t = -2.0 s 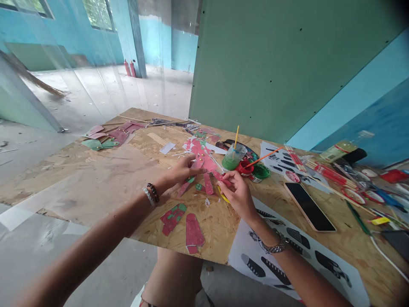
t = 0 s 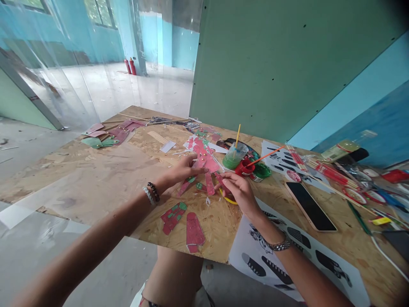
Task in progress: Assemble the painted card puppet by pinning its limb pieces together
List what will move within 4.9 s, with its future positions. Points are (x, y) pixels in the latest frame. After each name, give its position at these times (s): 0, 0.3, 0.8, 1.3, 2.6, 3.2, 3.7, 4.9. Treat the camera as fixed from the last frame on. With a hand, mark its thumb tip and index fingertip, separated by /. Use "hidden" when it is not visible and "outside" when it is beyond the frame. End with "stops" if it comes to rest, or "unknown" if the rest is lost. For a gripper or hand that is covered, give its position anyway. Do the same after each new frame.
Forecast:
right hand: (222, 178)/(219, 178) (221, 179)/(221, 179) (216, 182)/(215, 185) (211, 187)/(219, 189) (220, 180)/(220, 181) (220, 180)/(221, 182) (220, 180)/(222, 184) (219, 179)/(218, 178)

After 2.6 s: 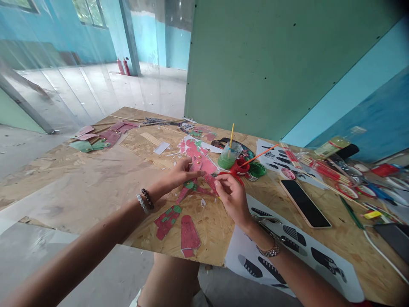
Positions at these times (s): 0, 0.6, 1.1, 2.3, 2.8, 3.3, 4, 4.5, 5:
pink painted card puppet body: (199, 167) (199, 167) (199, 166) (200, 166) (200, 165) (201, 169) (199, 171) (196, 175) (196, 176)
left hand: (208, 175)/(190, 171) (209, 177)/(192, 171) (207, 176)/(195, 171) (208, 174)/(193, 170) (208, 175)/(196, 171) (204, 176)/(194, 174) (199, 181)/(195, 173) (194, 185)/(193, 177) (194, 181)/(189, 179)
right hand: (215, 181)/(215, 182) (215, 181)/(216, 183) (214, 182)/(217, 185) (214, 180)/(213, 179) (214, 180)/(211, 178) (213, 183)/(214, 184) (210, 187)/(212, 192) (208, 192)/(210, 197) (207, 192)/(211, 197)

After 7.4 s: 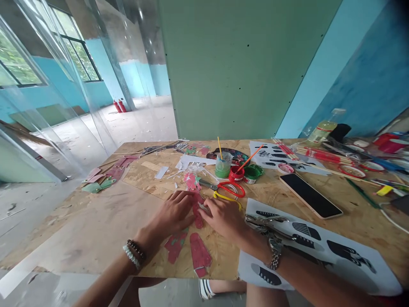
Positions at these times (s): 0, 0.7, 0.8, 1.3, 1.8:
right hand: (203, 206)/(206, 209) (206, 212)/(204, 204) (208, 210)/(204, 204) (204, 211)/(202, 211) (204, 215)/(202, 219)

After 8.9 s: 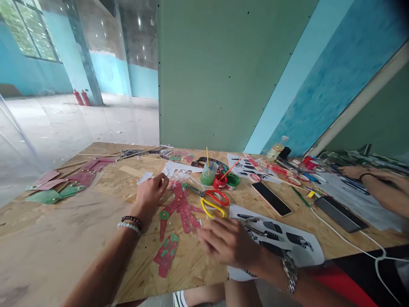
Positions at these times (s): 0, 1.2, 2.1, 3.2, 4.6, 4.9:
plain red card limb piece: hidden (179, 188) (169, 179) (172, 180) hidden hidden
red card limb piece with green spots: (167, 254) (167, 254) (167, 254) (166, 257) (166, 253) (172, 230)
left hand: (167, 179)/(167, 184) (181, 193)/(179, 187) (169, 179)/(166, 181) (171, 180)/(168, 181) (178, 194)/(172, 200) (176, 190)/(171, 185)
right hand: (202, 237)/(201, 239) (192, 191)/(184, 193) (185, 210)/(196, 208) (176, 249)/(174, 255) (180, 250)/(173, 253) (178, 234)/(169, 225)

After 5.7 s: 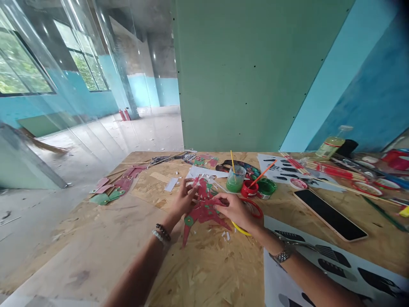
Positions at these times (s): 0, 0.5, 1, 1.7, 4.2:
pink painted card puppet body: (203, 209) (207, 211) (208, 203) (209, 205) hidden
red card limb piece with green spots: (206, 205) (209, 201) (213, 192) (210, 196) hidden
left hand: (200, 185)/(194, 184) (211, 210)/(209, 190) (207, 197)/(202, 185) (213, 196)/(207, 186) unknown
right hand: (213, 205)/(211, 203) (214, 200)/(214, 196) (217, 193)/(220, 192) (215, 196)/(215, 194) (212, 201)/(210, 204)

